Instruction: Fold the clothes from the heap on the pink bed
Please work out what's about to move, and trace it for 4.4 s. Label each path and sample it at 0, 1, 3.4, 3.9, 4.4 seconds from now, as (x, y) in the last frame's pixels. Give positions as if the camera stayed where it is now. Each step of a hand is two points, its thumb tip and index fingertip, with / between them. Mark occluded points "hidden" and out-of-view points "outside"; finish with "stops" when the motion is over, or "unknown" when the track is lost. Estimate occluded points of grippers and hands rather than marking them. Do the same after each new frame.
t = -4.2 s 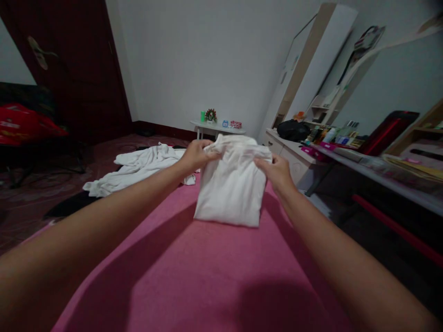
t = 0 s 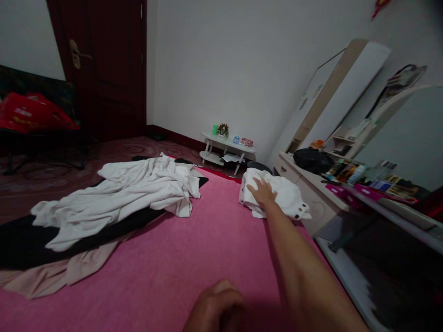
white long-sleeved shirt: (125, 200) (125, 200) (227, 290) (189, 274) (167, 330)
left hand: (241, 305)/(246, 311) (224, 288)/(236, 285) (200, 231)/(203, 219) (179, 212)/(182, 215) (192, 249)/(199, 224)
right hand: (251, 181)/(256, 175) (219, 234)/(219, 221) (235, 255)/(239, 239) unknown

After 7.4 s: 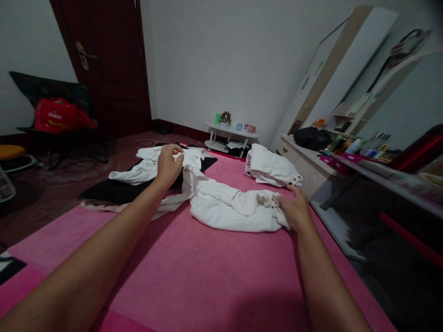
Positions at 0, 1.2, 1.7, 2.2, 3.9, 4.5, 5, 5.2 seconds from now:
white long-sleeved shirt: (233, 206) (241, 204) (202, 245) (244, 236) (239, 190) (243, 205) (243, 205) (239, 206)
left hand: (183, 156)/(183, 153) (206, 179)/(206, 178) (223, 174)/(218, 172) (240, 178)/(234, 177) (194, 110)/(191, 108) (209, 225)/(226, 220) (207, 221)/(225, 219) (208, 216)/(221, 216)

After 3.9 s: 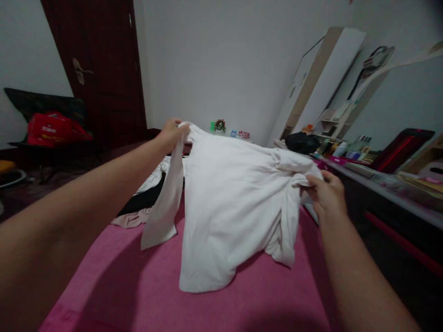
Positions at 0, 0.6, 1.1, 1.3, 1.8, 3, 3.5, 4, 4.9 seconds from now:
white long-sleeved shirt: (232, 198) (237, 213) (237, 213) (234, 214) (232, 202) (231, 248) (227, 256) stops
left hand: (188, 126)/(186, 124) (205, 234)/(222, 228) (203, 230)/(220, 227) (204, 225)/(217, 224) (206, 218)/(210, 226) (181, 243)/(174, 257) (161, 215)/(171, 201) unknown
right hand: (306, 177)/(317, 172) (286, 252)/(276, 231) (277, 222)/(268, 216) (269, 263)/(255, 231) (269, 236)/(257, 221) unknown

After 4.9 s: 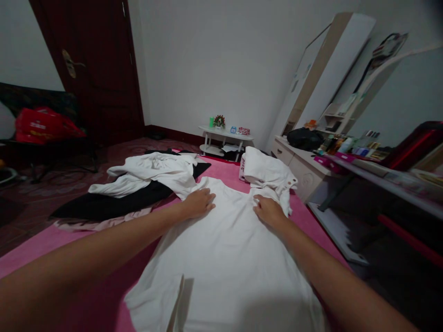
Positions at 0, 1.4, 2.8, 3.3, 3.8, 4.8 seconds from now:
white long-sleeved shirt: (227, 256) (232, 238) (219, 219) (222, 254) (218, 259) (218, 259)
left hand: (214, 205)/(214, 198) (208, 201)/(214, 199) (130, 247)/(141, 247) unknown
right hand: (256, 206)/(255, 196) (252, 205)/(254, 188) (316, 271)/(310, 270) outside unknown

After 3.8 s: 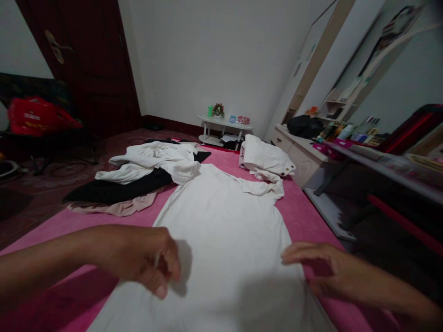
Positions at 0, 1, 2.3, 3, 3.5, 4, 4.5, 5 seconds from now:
white long-sleeved shirt: (225, 240) (225, 240) (225, 240) (225, 240) (225, 240) (225, 240) (213, 231) (213, 232)
left hand: (166, 301)/(176, 287) (220, 176)/(217, 170) (217, 180)/(212, 171) (216, 178)/(210, 171) (215, 183)/(211, 173) (200, 203)/(201, 207) (154, 165)/(148, 161) (124, 138)/(128, 138)

